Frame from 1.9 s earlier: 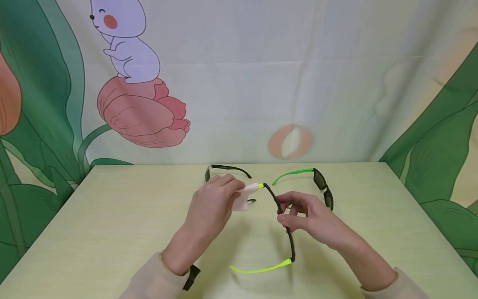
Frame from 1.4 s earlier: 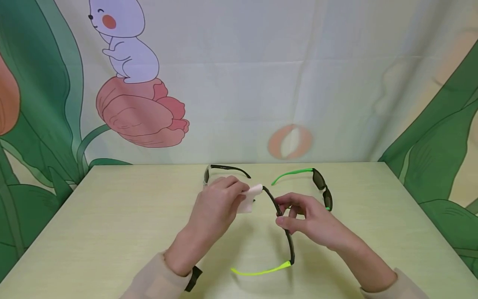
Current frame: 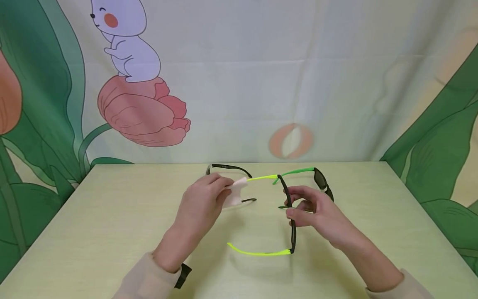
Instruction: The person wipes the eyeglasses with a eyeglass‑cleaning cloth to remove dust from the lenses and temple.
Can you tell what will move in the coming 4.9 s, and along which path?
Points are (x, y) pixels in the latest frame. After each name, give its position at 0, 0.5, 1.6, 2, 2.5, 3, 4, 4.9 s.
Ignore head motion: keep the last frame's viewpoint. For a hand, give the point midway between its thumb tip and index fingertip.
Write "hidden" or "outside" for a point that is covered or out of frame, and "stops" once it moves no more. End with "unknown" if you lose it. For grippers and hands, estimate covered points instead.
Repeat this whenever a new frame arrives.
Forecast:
pale pink cleaning cloth: (235, 193) (234, 193) (241, 191) (250, 194) (249, 194) (238, 196) (237, 193) (253, 197)
black sunglasses with neon yellow temples: (290, 211) (290, 212) (280, 215) (273, 221) (278, 218) (286, 214) (285, 215) (274, 224)
left hand: (227, 184) (226, 185) (234, 183) (241, 185) (240, 186) (231, 187) (230, 185) (244, 189)
right hand: (275, 195) (276, 196) (266, 200) (260, 204) (264, 202) (272, 198) (270, 200) (260, 207)

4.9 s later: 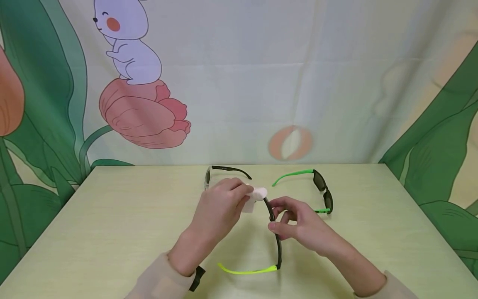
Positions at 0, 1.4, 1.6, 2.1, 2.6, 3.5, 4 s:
pale pink cleaning cloth: (252, 199) (235, 198) (232, 198) (221, 198) (224, 202) (226, 207) (229, 208)
black sunglasses with neon yellow temples: (273, 225) (287, 213) (289, 209) (294, 199) (290, 194) (281, 192) (280, 193)
left hand: (244, 191) (228, 191) (224, 191) (215, 190) (216, 193) (219, 198) (221, 199)
right hand: (260, 209) (272, 199) (275, 196) (279, 187) (277, 183) (270, 183) (270, 183)

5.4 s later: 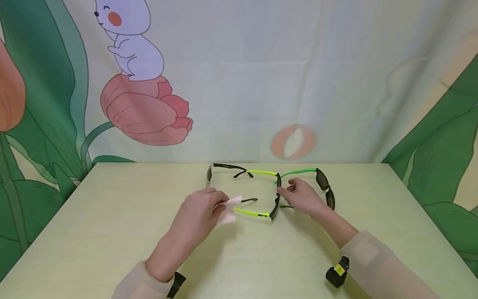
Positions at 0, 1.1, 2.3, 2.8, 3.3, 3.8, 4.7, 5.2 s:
pale pink cleaning cloth: (229, 210) (230, 213) (224, 219) (223, 219) (222, 218) (218, 206) (219, 187) (228, 185)
clear-framed sunglasses with blue lenses: (208, 182) (208, 182) (209, 183) (212, 180) (206, 177) (212, 171) (216, 174) (216, 170)
left hand: (221, 201) (224, 203) (219, 208) (217, 208) (216, 207) (211, 196) (212, 179) (222, 184)
right hand: (273, 181) (238, 194) (232, 199) (227, 191) (230, 183) (237, 179) (246, 183) (246, 184)

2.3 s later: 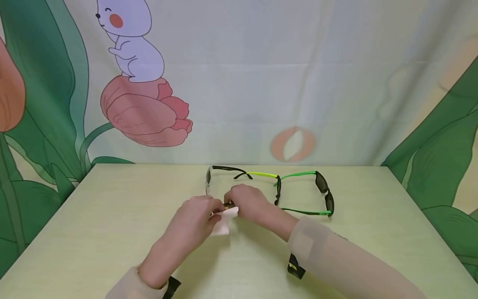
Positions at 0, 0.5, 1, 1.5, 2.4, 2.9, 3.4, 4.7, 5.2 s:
pale pink cleaning cloth: (223, 221) (222, 221) (221, 220) (217, 208) (218, 189) (227, 187) (240, 194) (246, 201) (240, 197)
clear-framed sunglasses with blue lenses: (208, 184) (212, 181) (207, 178) (213, 172) (218, 175) (217, 172) (221, 175) (223, 183) (225, 179)
left hand: (218, 210) (217, 210) (215, 209) (210, 198) (211, 181) (221, 185) (230, 195) (234, 198) (230, 195)
right hand: (231, 201) (227, 193) (229, 185) (237, 181) (245, 185) (245, 186) (249, 188) (252, 192) (253, 193)

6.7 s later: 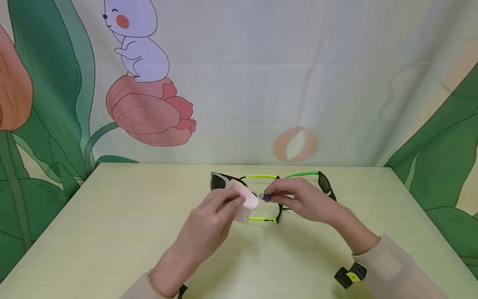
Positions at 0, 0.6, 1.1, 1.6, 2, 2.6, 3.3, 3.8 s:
pale pink cleaning cloth: (245, 201) (226, 190) (219, 188) (226, 187) (228, 188) (220, 189) (227, 191) (228, 191)
left hand: (233, 198) (219, 188) (213, 183) (221, 185) (223, 185) (217, 181) (223, 185) (225, 186)

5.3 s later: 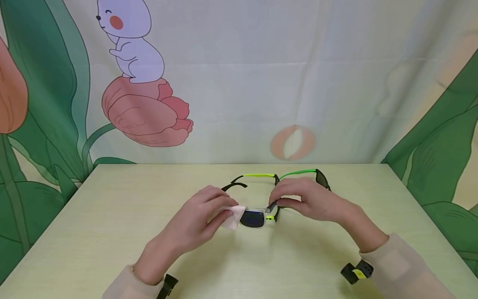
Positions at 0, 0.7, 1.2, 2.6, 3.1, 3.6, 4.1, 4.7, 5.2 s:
pale pink cleaning cloth: (233, 216) (236, 217) (241, 214) (246, 204) (251, 200) (251, 198) (255, 208) (252, 200) (252, 203)
clear-framed sunglasses with blue lenses: (237, 213) (237, 213) (237, 210) (234, 198) (234, 197) (231, 199) (231, 200) (231, 203) (232, 199)
left hand: (229, 204) (230, 207) (233, 207) (239, 203) (242, 202) (244, 202) (242, 206) stops
right hand: (265, 200) (266, 180) (262, 185) (261, 189) (260, 188) (258, 189) stops

